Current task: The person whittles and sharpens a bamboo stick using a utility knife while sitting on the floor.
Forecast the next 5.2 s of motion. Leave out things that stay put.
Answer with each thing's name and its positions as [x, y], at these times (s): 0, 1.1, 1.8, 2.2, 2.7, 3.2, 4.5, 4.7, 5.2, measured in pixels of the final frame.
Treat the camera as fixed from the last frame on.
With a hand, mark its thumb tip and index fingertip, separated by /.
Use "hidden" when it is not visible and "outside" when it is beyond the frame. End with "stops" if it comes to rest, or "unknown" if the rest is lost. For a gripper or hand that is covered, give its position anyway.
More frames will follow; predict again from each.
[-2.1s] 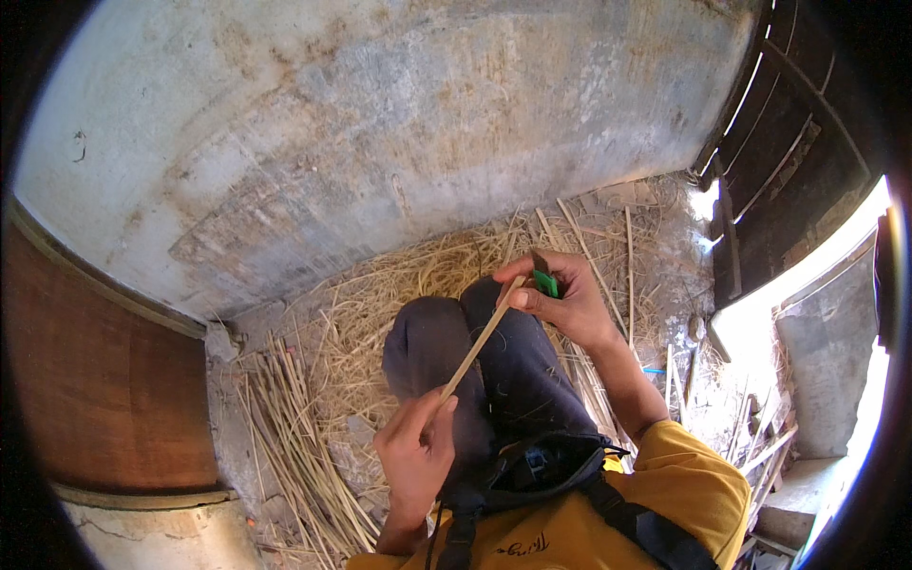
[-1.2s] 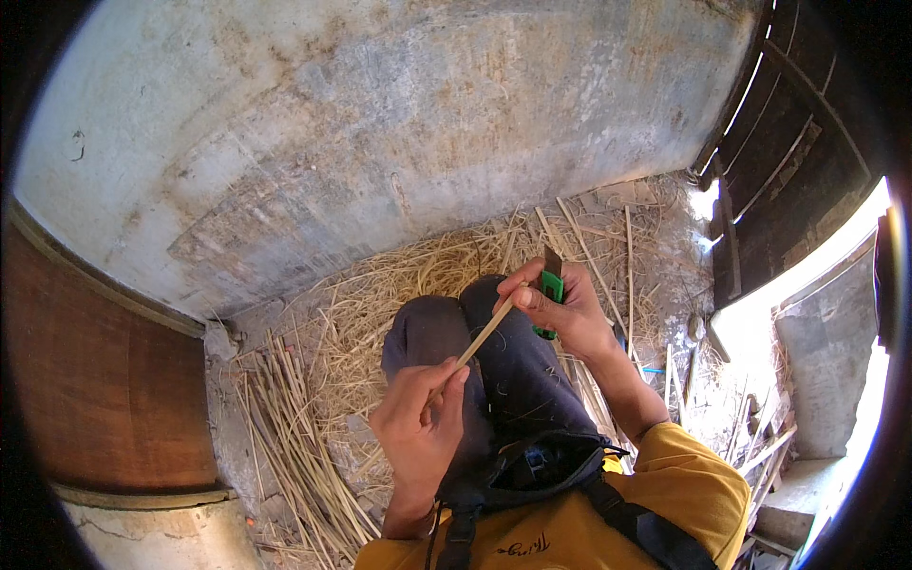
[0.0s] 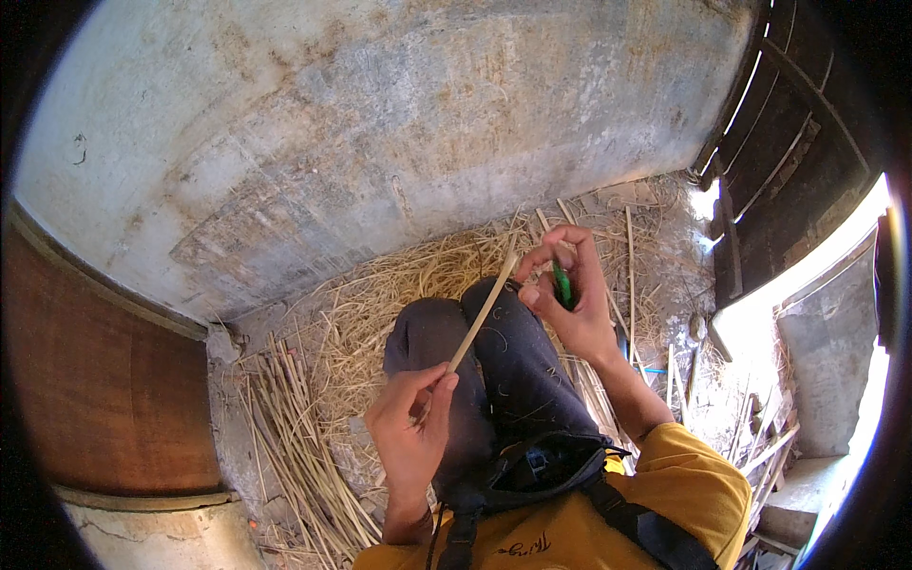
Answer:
thin bamboo stick: [477, 323] [484, 309] [491, 357] [473, 340] [410, 347] [331, 264] [477, 202] [483, 194] [511, 194]
green utility knife: [561, 281] [509, 332] [590, 206] [560, 268] [564, 276] [528, 327] [593, 249] [578, 280] [519, 325]
left hand: [452, 378]/[444, 369] [460, 378]/[450, 381] [462, 409]/[454, 410] [450, 387]/[437, 381] [433, 384]/[413, 380] [441, 326]/[446, 305] [478, 350]/[506, 348] [479, 349]/[501, 353] [477, 349]/[485, 355]
right hand: [523, 289]/[531, 253] [491, 353]/[500, 347] [572, 214]/[576, 211] [527, 273]/[518, 253] [518, 282]/[518, 272] [482, 345]/[483, 338] [582, 259]/[589, 243] [553, 282]/[566, 256] [499, 349]/[495, 333]

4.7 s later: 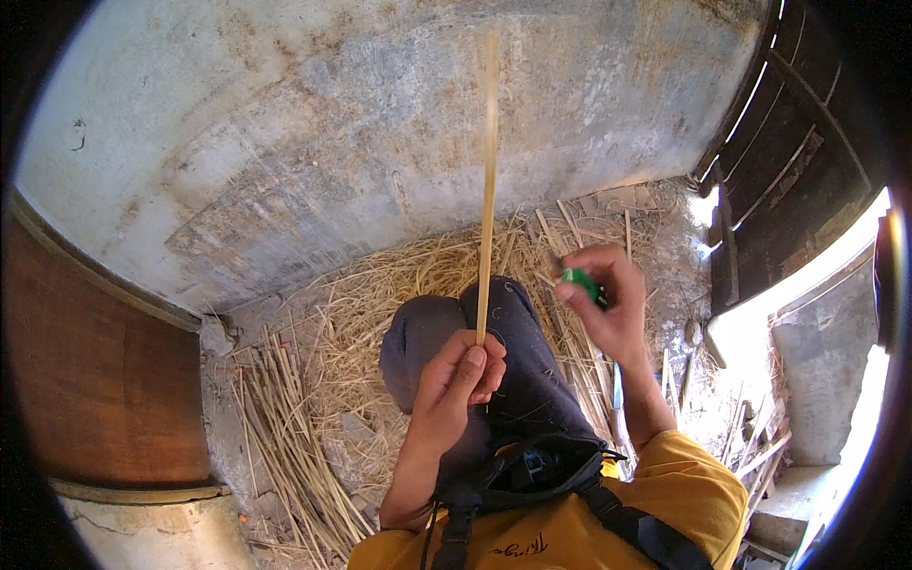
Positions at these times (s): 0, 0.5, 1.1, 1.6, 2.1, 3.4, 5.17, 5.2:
thin bamboo stick: [489, 192] [517, 194] [520, 204] [518, 215] [503, 233] [471, 229] [489, 222] [488, 222]
green utility knife: [580, 282] [520, 326] [524, 331] [523, 330] [515, 327] [521, 314] [512, 329] [511, 329]
left hand: [480, 349]/[501, 354] [478, 350]/[485, 356] [476, 356]/[478, 360] [476, 365]/[477, 360] [458, 373]/[462, 373] [458, 368]/[478, 379] [470, 364]/[466, 364] [470, 364]/[466, 364]
right hand: [556, 283]/[569, 258] [500, 350]/[497, 333] [500, 354]/[500, 337] [495, 349]/[498, 335] [489, 341]/[493, 331] [502, 333]/[504, 303] [489, 352]/[490, 335] [489, 353]/[489, 336]

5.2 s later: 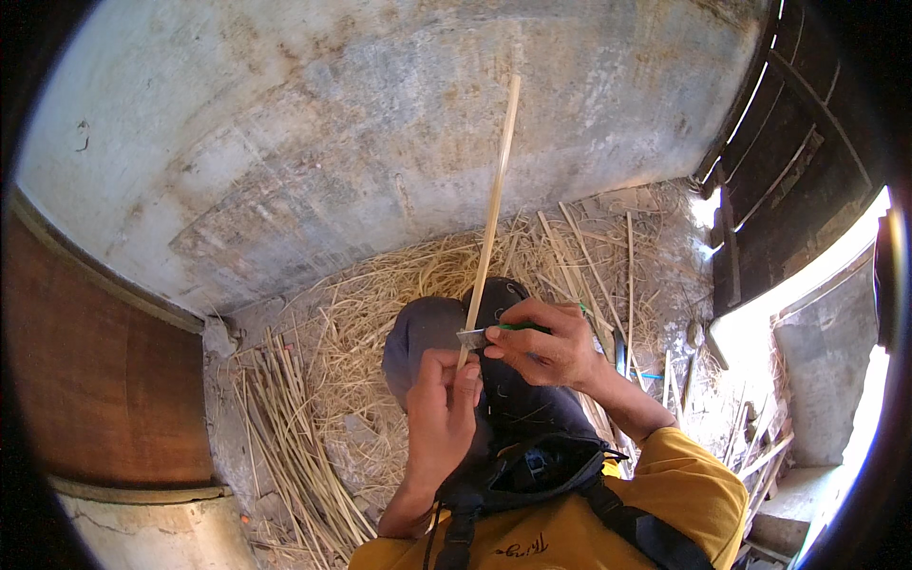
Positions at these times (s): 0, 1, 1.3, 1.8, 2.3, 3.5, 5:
thin bamboo stick: [490, 224] [501, 255] [503, 282] [492, 239] [479, 247] [463, 286] [465, 235]
green utility knife: [513, 329] [531, 279] [565, 233] [497, 334] [502, 320] [570, 196] [524, 309]
left hand: [472, 365]/[468, 364] [471, 386]/[471, 392] [469, 397]/[467, 399] [461, 368]/[470, 373] [456, 375]/[460, 381] [445, 398]/[454, 408] [465, 374]/[478, 377]
right hand: [491, 354]/[491, 336] [518, 275]/[528, 267] [541, 228]/[550, 223] [483, 347]/[490, 334] [479, 339]/[485, 326] [560, 198]/[565, 189] [502, 326]/[515, 297]

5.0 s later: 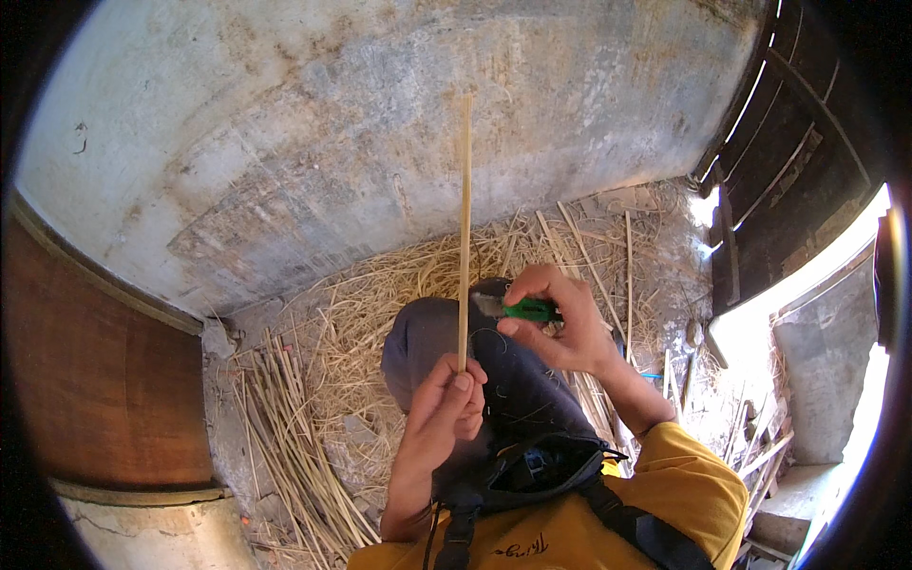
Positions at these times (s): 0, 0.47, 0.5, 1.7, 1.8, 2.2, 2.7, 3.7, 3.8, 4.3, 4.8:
thin bamboo stick: [465, 235] [475, 227] [478, 227] [487, 215] [483, 216] [476, 210] [484, 215] [478, 238] [498, 259] [505, 262] [522, 250]
green utility knife: [524, 309] [527, 315] [529, 313] [547, 296] [541, 313] [509, 342] [507, 334] [506, 310] [534, 285] [537, 266] [546, 271]
left hand: [465, 374]/[478, 377] [466, 371]/[467, 357] [467, 370]/[467, 357] [475, 376]/[486, 363] [472, 376]/[483, 362] [475, 374]/[474, 361] [478, 383]/[474, 371] [467, 393]/[462, 385] [471, 405]/[468, 397] [471, 394]/[467, 389] [466, 359]/[459, 347]
right hand: [503, 326]/[515, 297] [493, 330]/[504, 291] [492, 329]/[503, 289] [502, 315]/[518, 261] [506, 329]/[523, 277] [490, 363]/[496, 334] [491, 353]/[501, 332] [487, 327]/[496, 315] [515, 277]/[525, 269] [513, 263]/[508, 248] [506, 285]/[504, 255]

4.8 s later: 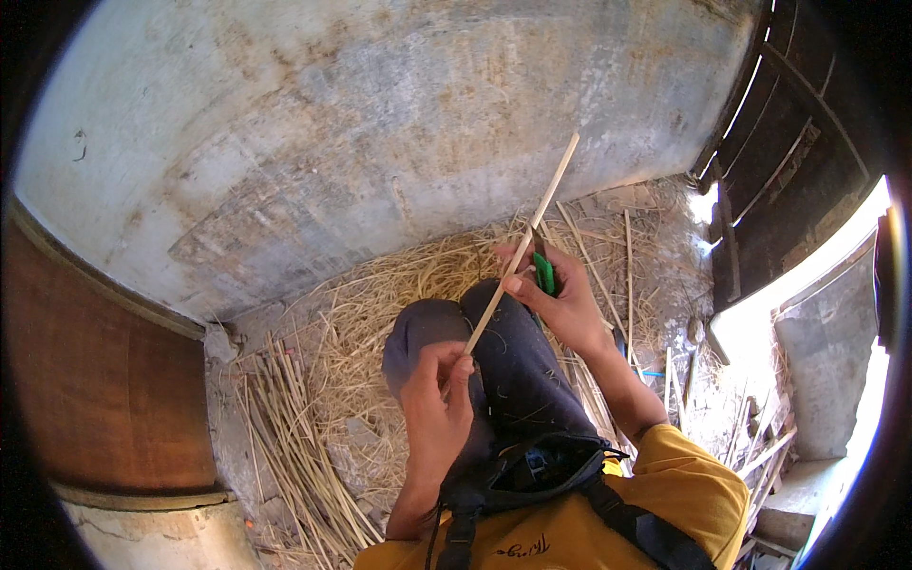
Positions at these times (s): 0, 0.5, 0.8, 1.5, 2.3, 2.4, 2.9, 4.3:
thin bamboo stick: [520, 251] [497, 225] [487, 215] [492, 222] [482, 235] [494, 262] [470, 253] [500, 233]
green utility knife: [544, 271] [526, 315] [504, 334] [509, 330] [505, 324] [523, 283] [541, 266] [503, 327]
left hand: [466, 359]/[459, 348] [467, 357]/[457, 349] [462, 359]/[460, 353] [465, 364]/[459, 359] [456, 378]/[452, 375] [464, 391]/[459, 388] [450, 386]/[441, 378] [451, 374]/[446, 368]
right hand: [504, 285]/[502, 256] [510, 330]/[513, 301] [498, 351]/[499, 332] [498, 353]/[500, 340] [494, 339]/[499, 334] [516, 293]/[522, 289] [535, 264]/[541, 249] [485, 343]/[495, 333]

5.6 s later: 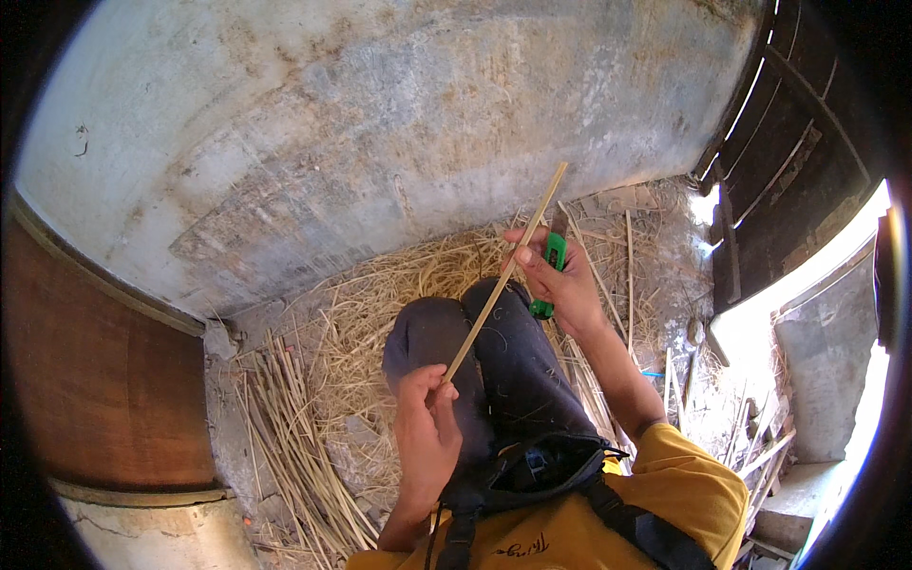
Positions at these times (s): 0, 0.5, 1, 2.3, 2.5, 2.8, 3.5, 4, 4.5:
thin bamboo stick: [507, 272] [522, 273] [533, 262] [504, 253] [501, 246] [501, 247] [492, 255] [479, 260] [461, 300]
green utility knife: [553, 256] [570, 260] [578, 264] [535, 290] [520, 325] [521, 323] [519, 316] [515, 313] [589, 189]
left hand: [449, 386]/[439, 373] [461, 371]/[454, 361] [469, 372]/[466, 370] [464, 380]/[461, 378] [461, 375]/[459, 375] [462, 378]/[458, 375] [457, 383]/[455, 381] [451, 386]/[447, 385] [442, 414]/[439, 412]
right hand: [519, 251]/[508, 235] [530, 258]/[520, 240] [545, 255]/[527, 230] [506, 308]/[524, 297] [493, 345]/[503, 331] [491, 347]/[498, 332] [490, 339]/[498, 324] [486, 336]/[491, 319] [579, 189]/[576, 184]

